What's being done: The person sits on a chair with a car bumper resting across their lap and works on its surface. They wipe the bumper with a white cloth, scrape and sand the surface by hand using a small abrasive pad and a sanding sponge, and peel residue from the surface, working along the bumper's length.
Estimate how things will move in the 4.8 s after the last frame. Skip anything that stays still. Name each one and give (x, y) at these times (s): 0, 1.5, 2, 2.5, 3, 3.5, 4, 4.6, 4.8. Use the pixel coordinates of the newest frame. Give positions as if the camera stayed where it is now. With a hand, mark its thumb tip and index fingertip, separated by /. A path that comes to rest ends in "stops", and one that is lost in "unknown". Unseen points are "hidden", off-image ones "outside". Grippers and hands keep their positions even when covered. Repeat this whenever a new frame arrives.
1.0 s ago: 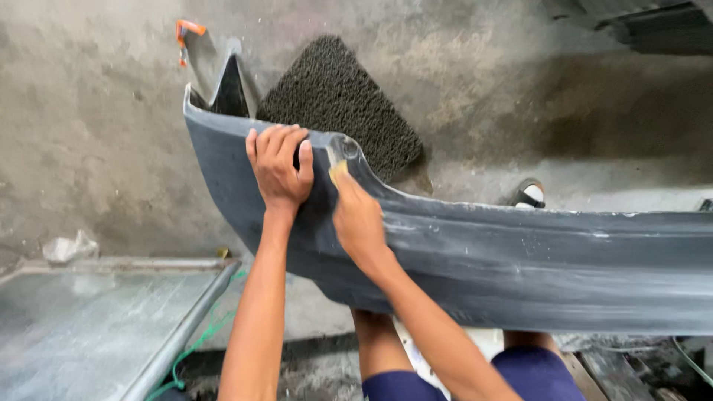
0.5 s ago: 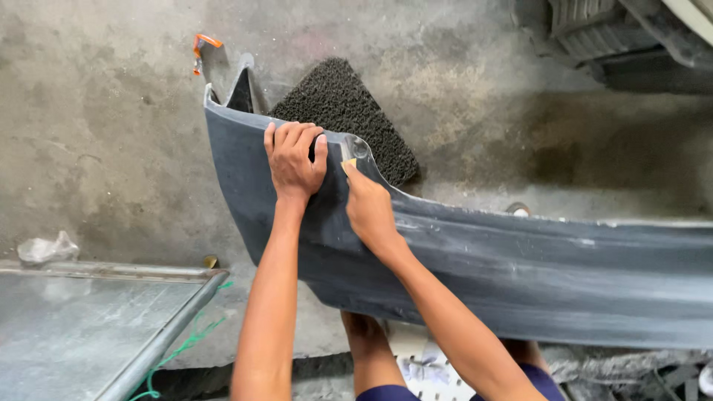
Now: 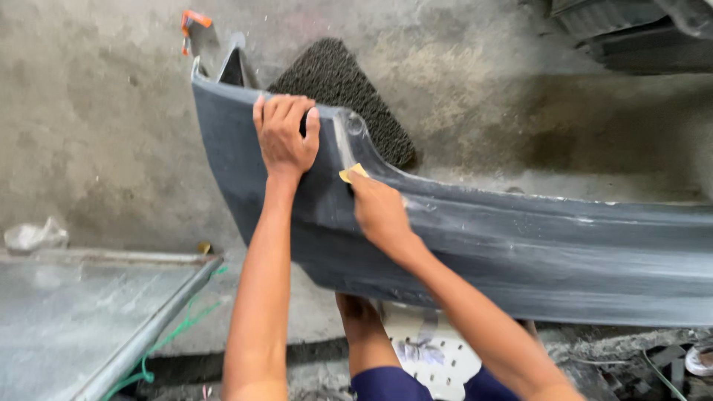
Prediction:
dark gray car bumper: (479, 251) (339, 212) (307, 196) (344, 212) (480, 247) (489, 248) (485, 247) (370, 214) (359, 208)
yellow-backed sandpaper piece: (354, 174) (371, 176) (368, 162) (366, 148) (375, 194) (475, 173) (469, 88) stops
left hand: (317, 110)/(313, 103) (317, 79)/(306, 77) (313, 71)/(304, 77) (316, 82)/(304, 76) (322, 106)/(316, 98) (318, 108)/(317, 104) (319, 107)/(314, 102) (315, 118)/(305, 113) (317, 120)/(304, 117)
right hand: (367, 197)/(356, 180) (351, 163)/(345, 158) unknown

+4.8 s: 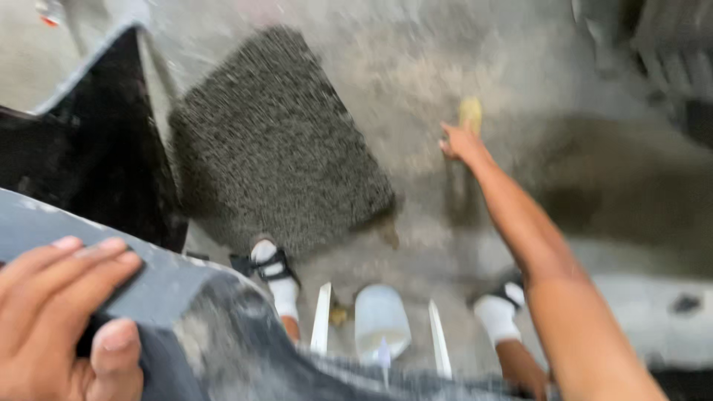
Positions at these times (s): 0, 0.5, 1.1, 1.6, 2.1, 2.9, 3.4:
dark gray car bumper: (267, 362) outside outside outside outside outside outside
yellow-backed sandpaper piece: (470, 115) (435, 159) (452, 380) outside outside (364, 278) (470, 244)
left hand: (125, 304)/(127, 258) (154, 279)/(147, 248) (162, 270)/(160, 247) (133, 262)/(145, 232) (133, 257)/(150, 234) (144, 284)/(132, 257) outside/(427, 368)
right hand: (412, 132)/(418, 94) (432, 170)/(424, 145) outside outside outside (352, 360)/(351, 346) (484, 378)/(483, 373)

